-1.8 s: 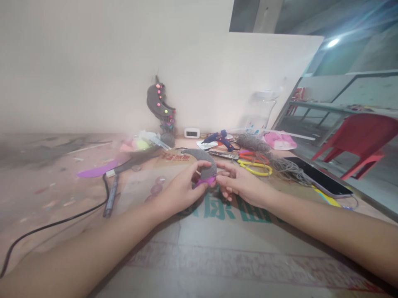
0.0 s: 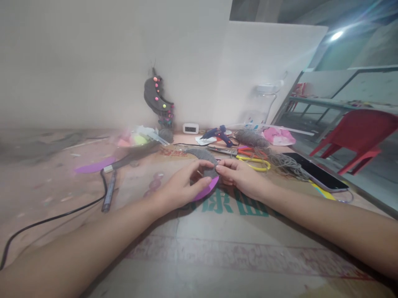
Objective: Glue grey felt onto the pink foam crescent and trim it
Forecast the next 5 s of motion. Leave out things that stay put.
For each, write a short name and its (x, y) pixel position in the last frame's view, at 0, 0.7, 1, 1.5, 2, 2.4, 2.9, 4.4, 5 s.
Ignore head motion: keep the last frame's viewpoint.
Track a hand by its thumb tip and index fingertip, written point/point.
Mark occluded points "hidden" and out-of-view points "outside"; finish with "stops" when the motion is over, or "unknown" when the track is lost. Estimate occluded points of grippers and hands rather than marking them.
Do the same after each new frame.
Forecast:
grey and pink foam crescent: (212, 170) (210, 169) (207, 165) (210, 167) (210, 167) (210, 167) (210, 165) (207, 161) (202, 168)
left hand: (210, 180)/(213, 168) (205, 172)/(207, 166) (201, 166)/(202, 161) (204, 171)/(206, 163) (203, 170)/(205, 162) (204, 170)/(206, 163) (206, 167)/(200, 177) (202, 167)/(199, 177) (195, 159)/(197, 164)
right hand: (217, 168)/(220, 174) (220, 159)/(214, 162) (215, 169)/(221, 179) (213, 170)/(219, 179) (219, 159)/(221, 177) (213, 170)/(222, 181) (215, 167)/(221, 178) (212, 173)/(220, 182) (214, 170)/(218, 185)

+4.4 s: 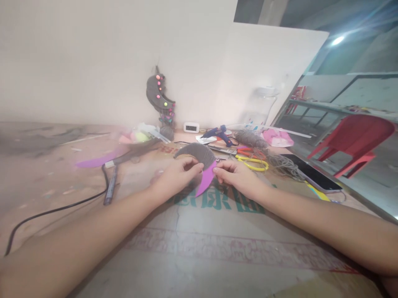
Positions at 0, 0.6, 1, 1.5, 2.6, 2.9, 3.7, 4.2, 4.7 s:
grey and pink foam crescent: (208, 159) (202, 166) (201, 170) (200, 173) stops
small metal thread snips: (219, 158) (219, 158) (219, 158) (213, 154) (215, 172) (215, 171) (214, 173) stops
left hand: (203, 164)/(199, 174) (196, 157)/(197, 162) (197, 156)/(198, 159) (199, 160)/(193, 171) (200, 159)/(193, 170) (199, 159)/(192, 170) (200, 160)/(195, 170) stops
right hand: (212, 170)/(219, 180) (214, 168)/(218, 183) (226, 153)/(223, 149) (218, 158)/(212, 158) (221, 175)/(213, 169) (221, 175)/(212, 169) (221, 176)/(212, 170) (220, 178)/(211, 173) (221, 178)/(212, 173)

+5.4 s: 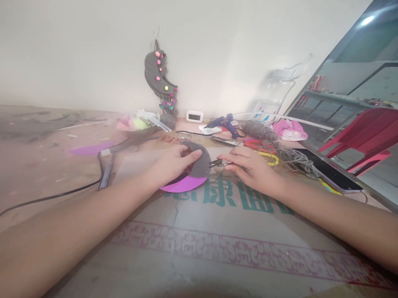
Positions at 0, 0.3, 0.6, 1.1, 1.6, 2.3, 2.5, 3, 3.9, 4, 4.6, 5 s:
grey and pink foam crescent: (201, 166) (201, 167) (201, 167) (202, 167) (202, 168) (202, 168) (202, 168) (204, 166) (211, 166) stops
small metal thread snips: (222, 162) (222, 164) (222, 165) (222, 166) (220, 169) (220, 170) (220, 170) (223, 164) (221, 170) stops
left hand: (205, 151)/(198, 163) (204, 152)/(199, 163) (205, 153)/(200, 164) (205, 152)/(195, 165) (204, 153)/(197, 165) (205, 153)/(197, 165) (205, 153)/(197, 165) (202, 152)/(203, 147) (202, 155)/(206, 153) stops

